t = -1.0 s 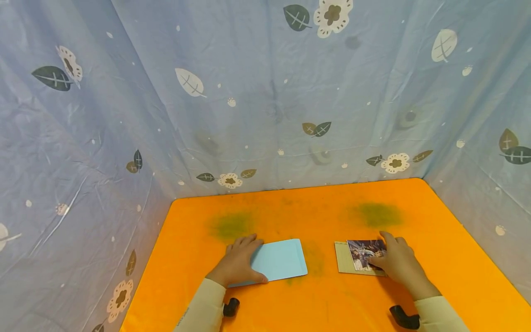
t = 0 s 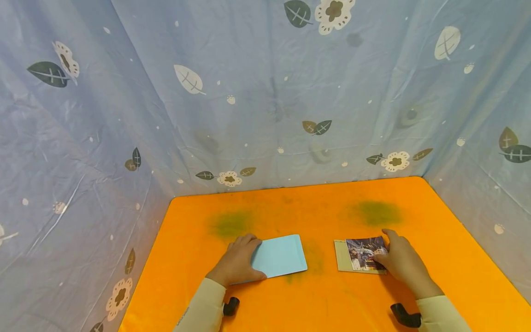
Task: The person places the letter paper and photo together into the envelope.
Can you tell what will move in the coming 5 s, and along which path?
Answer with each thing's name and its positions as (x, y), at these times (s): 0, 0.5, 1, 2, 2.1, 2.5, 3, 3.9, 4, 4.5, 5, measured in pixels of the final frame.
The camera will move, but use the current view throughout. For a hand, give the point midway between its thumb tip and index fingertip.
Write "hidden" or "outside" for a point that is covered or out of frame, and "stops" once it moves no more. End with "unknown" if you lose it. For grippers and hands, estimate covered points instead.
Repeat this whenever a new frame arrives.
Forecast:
glossy colour photo: (367, 254) (367, 253) (360, 253) (344, 252) (342, 252) (337, 250) (331, 249) (318, 254) (317, 254) (314, 255) (311, 256)
right hand: (382, 244) (383, 248) (377, 246) (364, 248) (362, 249) (358, 247) (351, 247) (336, 250) (336, 250) stops

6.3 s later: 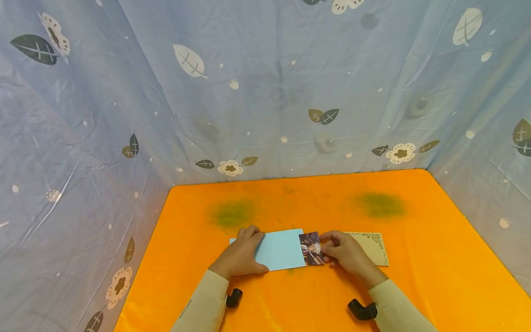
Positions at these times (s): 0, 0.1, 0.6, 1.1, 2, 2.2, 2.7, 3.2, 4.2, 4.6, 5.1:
glossy colour photo: (302, 250) (301, 250) (296, 250) (293, 250) (288, 251) (287, 251) (284, 250) hidden hidden hidden hidden
right hand: (322, 245) (321, 245) (316, 244) (313, 246) (307, 246) (306, 246) (301, 243) (300, 244) (304, 247) (307, 246) (316, 239)

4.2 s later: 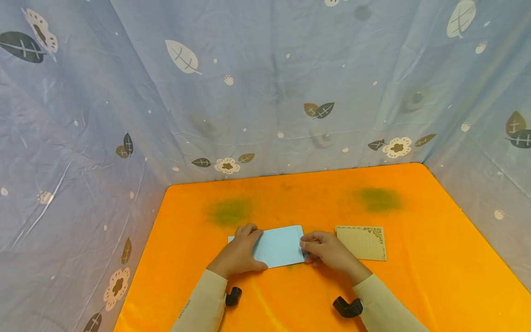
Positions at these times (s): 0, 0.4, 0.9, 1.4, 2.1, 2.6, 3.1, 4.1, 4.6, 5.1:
right hand: (302, 244) (306, 242) (315, 236) (325, 231) (337, 228) (346, 227) (353, 228) (366, 228) (381, 225) (382, 225)

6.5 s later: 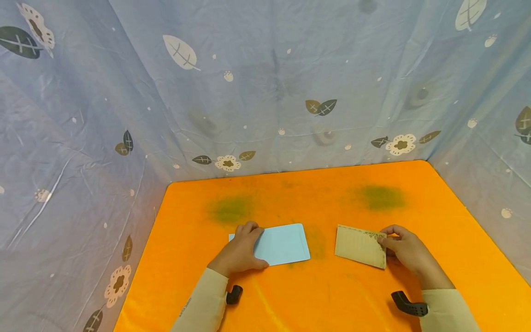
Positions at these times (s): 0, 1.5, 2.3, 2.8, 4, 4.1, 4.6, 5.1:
folded tan letter paper: (361, 246) (360, 242) (359, 245) (358, 241) (339, 232) (338, 232) (333, 234) (327, 237)
right hand: (382, 238) (379, 238) (381, 239) (380, 237) (363, 228) (361, 229) (356, 229) (349, 232)

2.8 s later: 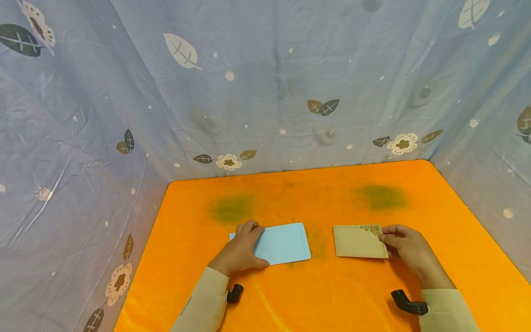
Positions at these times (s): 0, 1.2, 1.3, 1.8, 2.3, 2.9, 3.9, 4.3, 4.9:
folded tan letter paper: (359, 241) (340, 231) (339, 232) (334, 234) (328, 236) (323, 241) (320, 242) (318, 242) (314, 241)
right hand: (382, 236) (364, 228) (362, 228) (357, 229) (350, 232) (344, 237) (340, 237) stops

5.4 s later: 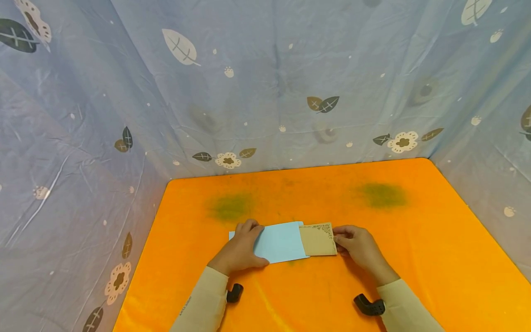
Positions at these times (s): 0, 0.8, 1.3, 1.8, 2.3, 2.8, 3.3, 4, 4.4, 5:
folded tan letter paper: (311, 240) (308, 241) (307, 241) (305, 240) (303, 241) (303, 241) (301, 241) (298, 241) (297, 241) (294, 241)
right hand: (336, 236) (333, 236) (332, 237) (330, 236) (329, 237) (328, 236) (325, 235) (322, 235) (320, 236) (316, 236)

